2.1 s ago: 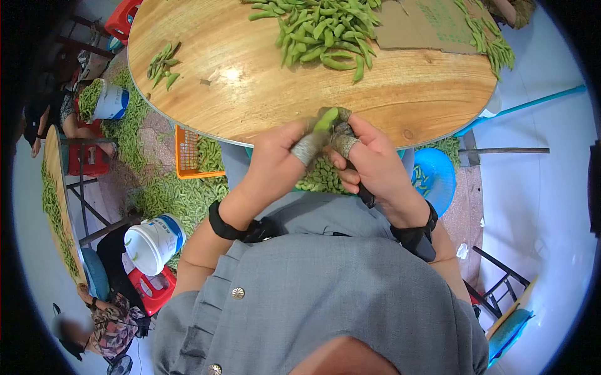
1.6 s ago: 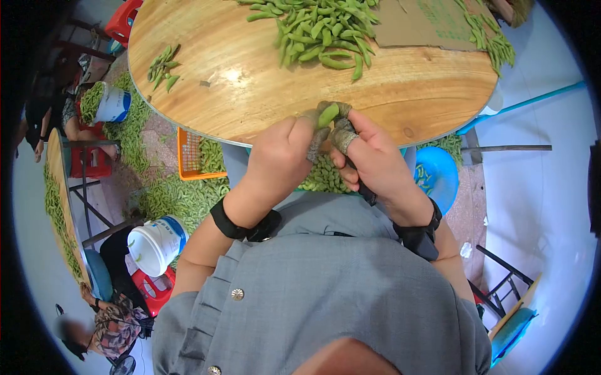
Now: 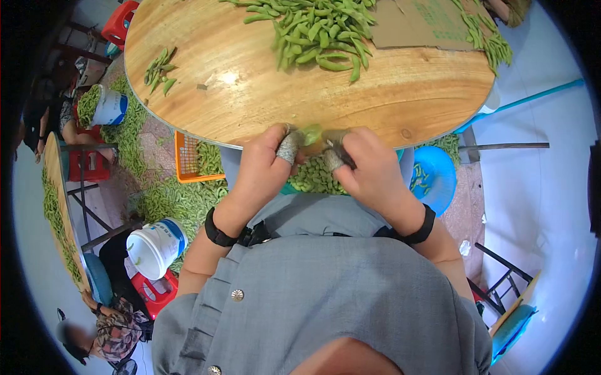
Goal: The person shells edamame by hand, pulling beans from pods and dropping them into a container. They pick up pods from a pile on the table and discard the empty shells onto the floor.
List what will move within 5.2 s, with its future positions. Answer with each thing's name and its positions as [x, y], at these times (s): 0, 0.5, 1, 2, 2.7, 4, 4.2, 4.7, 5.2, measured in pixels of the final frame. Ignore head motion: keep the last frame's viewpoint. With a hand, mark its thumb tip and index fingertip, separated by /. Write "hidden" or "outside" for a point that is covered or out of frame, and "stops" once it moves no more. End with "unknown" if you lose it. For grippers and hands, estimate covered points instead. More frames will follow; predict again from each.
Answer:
small black knife: [342, 152] [346, 145] [360, 74] [337, 132] [338, 141] [343, 150] [341, 147] [330, 71] [336, 139]
green edamame pod: [309, 136] [318, 146] [158, 141] hidden hidden hidden hidden hidden hidden
green edamame pod: [333, 66] [333, 66] [334, 67] [308, 124] [314, 132] [318, 143] [316, 144] [155, 144] hidden
green edamame pod: [356, 68] [356, 68] [356, 68] [356, 68] [356, 68] [356, 68] [356, 68] [319, 69] [290, 119]
left hand: [292, 143]/[299, 142] [295, 166]/[309, 152] [171, 156]/[161, 141] [296, 141]/[308, 132] [296, 146]/[302, 136] [310, 146]/[315, 130] [312, 153]/[316, 135] [161, 151]/[157, 142] [298, 136]/[311, 129]
right hand: [338, 165]/[338, 146] [339, 157]/[344, 143] [349, 86]/[364, 80] [338, 149]/[312, 119] [337, 158]/[316, 134] [327, 161]/[322, 156] [329, 164]/[326, 157] [325, 83]/[340, 76] [321, 145]/[317, 123]

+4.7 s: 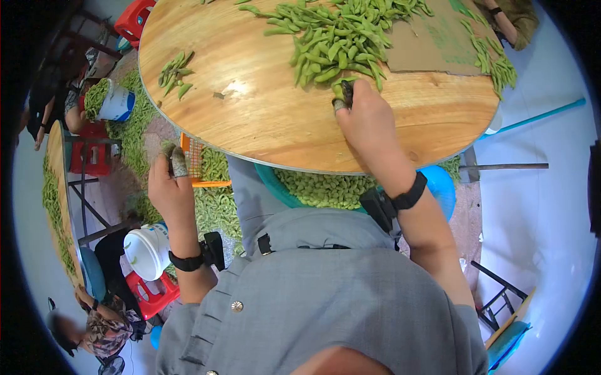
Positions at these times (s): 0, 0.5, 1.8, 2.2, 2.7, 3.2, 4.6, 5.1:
small black knife: [347, 93] [351, 160] [370, 204] [370, 156] [360, 171] [361, 173] [359, 156] [352, 166]
green edamame pod: [338, 91] [311, 138] [335, 149] [341, 153] [318, 146] [327, 174] hidden hidden
green edamame pod: [346, 81] [346, 81] [346, 81] [346, 81] [346, 81] [346, 81] [333, 148] [329, 155]
left hand: [175, 156]/[171, 147] [315, 155]/[328, 149] [313, 165]/[322, 152] [333, 166]/[334, 164] [302, 167]/[306, 162] [316, 197]/[321, 200] [327, 162]/[330, 158] [316, 156]/[331, 174]
right hand: [342, 104]/[356, 98] [337, 165]/[334, 144] [347, 165]/[331, 152] [355, 159]/[358, 139] [353, 183]/[362, 172] [344, 191]/[342, 182] [351, 162]/[333, 141] [350, 175]/[330, 154]

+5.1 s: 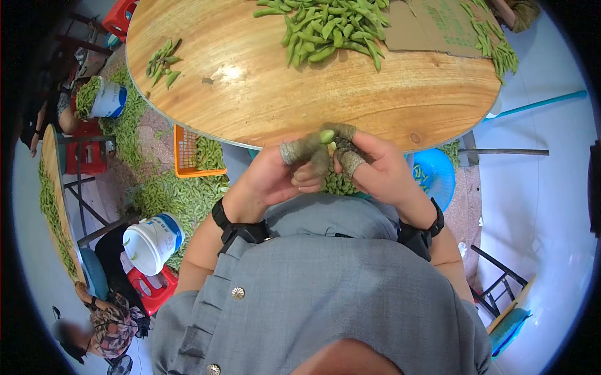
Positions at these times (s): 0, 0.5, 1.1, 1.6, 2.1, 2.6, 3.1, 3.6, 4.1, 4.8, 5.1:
small black knife: [351, 149] [357, 153] [366, 150] [347, 137] [394, 77] [367, 126] [359, 151] [369, 199] [378, 197] [353, 150] [351, 164]
green edamame pod: [327, 138] [332, 144] [330, 149] [313, 143] [280, 130] hidden hidden hidden hidden hidden hidden
green edamame pod: [375, 56] [375, 56] [375, 56] [375, 56] [377, 56] [329, 141] [328, 131] [325, 146] [337, 136] [332, 157] [320, 141]
left hand: [312, 138]/[329, 158] [314, 155]/[316, 151] [320, 159]/[326, 160] [296, 160]/[304, 150] [275, 151]/[283, 134] [297, 145]/[296, 114] [321, 153]/[328, 145] [315, 166]/[317, 156] [315, 152]/[324, 141] [327, 175]/[335, 165] [298, 156]/[300, 151]
right hand: [349, 159]/[327, 137] [352, 163]/[332, 142] [354, 160]/[339, 139] [345, 145]/[351, 130] [382, 81]/[392, 78] [352, 135]/[349, 132] [359, 166]/[338, 137] [343, 162]/[325, 139] [354, 160]/[336, 140] [344, 163]/[352, 143] [350, 171]/[355, 155]

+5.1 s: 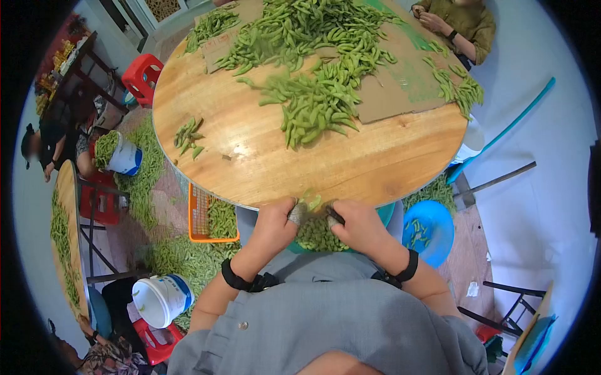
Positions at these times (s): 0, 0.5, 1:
green edamame pod: [312, 202] [315, 216] [309, 212]
left hand: [297, 213]/[298, 210] [301, 228]/[302, 225] [303, 225]/[307, 224]
right hand: [335, 221]/[338, 209] [324, 217]/[334, 208] [324, 212]/[322, 218]

